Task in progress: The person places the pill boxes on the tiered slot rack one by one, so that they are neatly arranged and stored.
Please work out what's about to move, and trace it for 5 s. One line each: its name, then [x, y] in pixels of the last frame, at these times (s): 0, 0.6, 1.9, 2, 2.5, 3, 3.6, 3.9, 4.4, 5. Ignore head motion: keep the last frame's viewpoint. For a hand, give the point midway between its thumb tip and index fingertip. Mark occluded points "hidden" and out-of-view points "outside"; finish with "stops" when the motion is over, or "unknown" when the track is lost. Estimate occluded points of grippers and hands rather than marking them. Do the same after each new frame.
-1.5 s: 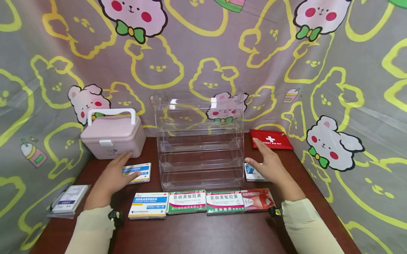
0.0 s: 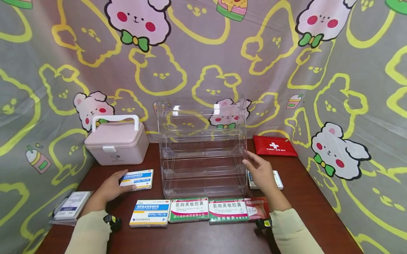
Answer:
white, blue and yellow pill box: [137, 180] [134, 180] [127, 157] [128, 151] [155, 117] [181, 99] [201, 97] [206, 100] [216, 101] [222, 101]
left hand: [130, 179] [128, 181] [111, 160] [112, 154] [135, 119] [163, 99] [185, 92] [191, 93] [200, 93] [206, 92]

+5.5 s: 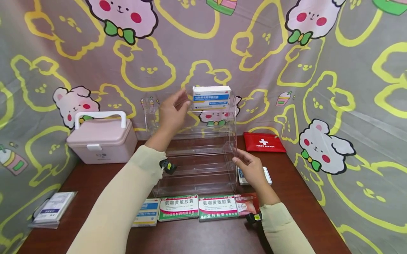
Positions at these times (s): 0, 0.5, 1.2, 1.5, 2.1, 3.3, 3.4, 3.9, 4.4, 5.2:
white, blue and yellow pill box: [146, 212] [146, 212] [146, 212] [128, 218] [131, 215] [126, 211] [126, 207] [144, 153] [158, 103] [165, 84]
left hand: [187, 95] [157, 145] [131, 201] [129, 209] [127, 214] [116, 204] [115, 199] [127, 155] [140, 109] [148, 87]

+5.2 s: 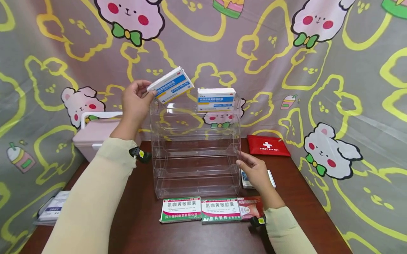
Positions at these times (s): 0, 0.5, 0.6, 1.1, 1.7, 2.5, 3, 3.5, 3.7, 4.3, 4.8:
white, blue and yellow pill box: [170, 85] [169, 96] [169, 97] [171, 101] stops
left hand: [154, 88] [153, 90] [153, 90] [153, 92] [147, 101] [155, 157] stops
right hand: [237, 156] [237, 156] [237, 156] [237, 156] [237, 156] [237, 155] [238, 156] [255, 166] [262, 171] [266, 177] [271, 173]

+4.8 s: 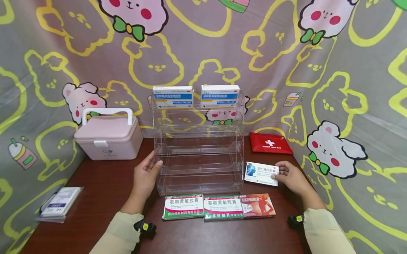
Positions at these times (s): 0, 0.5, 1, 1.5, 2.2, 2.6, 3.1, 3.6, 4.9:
white pill box with teal picture: [262, 174] [276, 154] [267, 124] [225, 113] [190, 118] [180, 118] [175, 120] stops
right hand: [274, 171] [292, 152] [288, 125] [244, 109] [205, 110] [196, 111] [192, 114] [192, 114] [247, 178]

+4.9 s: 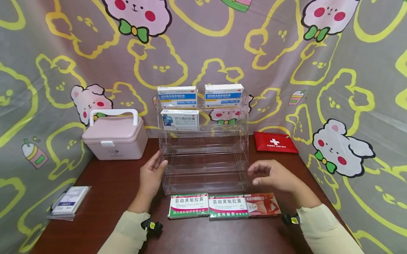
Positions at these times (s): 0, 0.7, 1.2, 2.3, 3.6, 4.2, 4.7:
red pill box: [263, 205] [262, 204] [271, 191] [278, 159] [222, 111] [220, 117] [219, 118]
right hand: [251, 177] [268, 202] [278, 192] [291, 155] [232, 106] [229, 109] [227, 111]

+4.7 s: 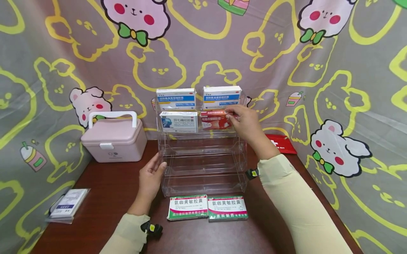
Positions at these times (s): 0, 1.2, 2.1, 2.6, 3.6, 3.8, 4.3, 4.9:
white, green and magenta pill box: [227, 208] [227, 208] [227, 208] [227, 208] [229, 212] [229, 211] [227, 204] [226, 193]
right hand: [225, 113] [225, 114] [239, 188] [243, 208] [241, 211] [242, 210] [242, 202] [243, 189]

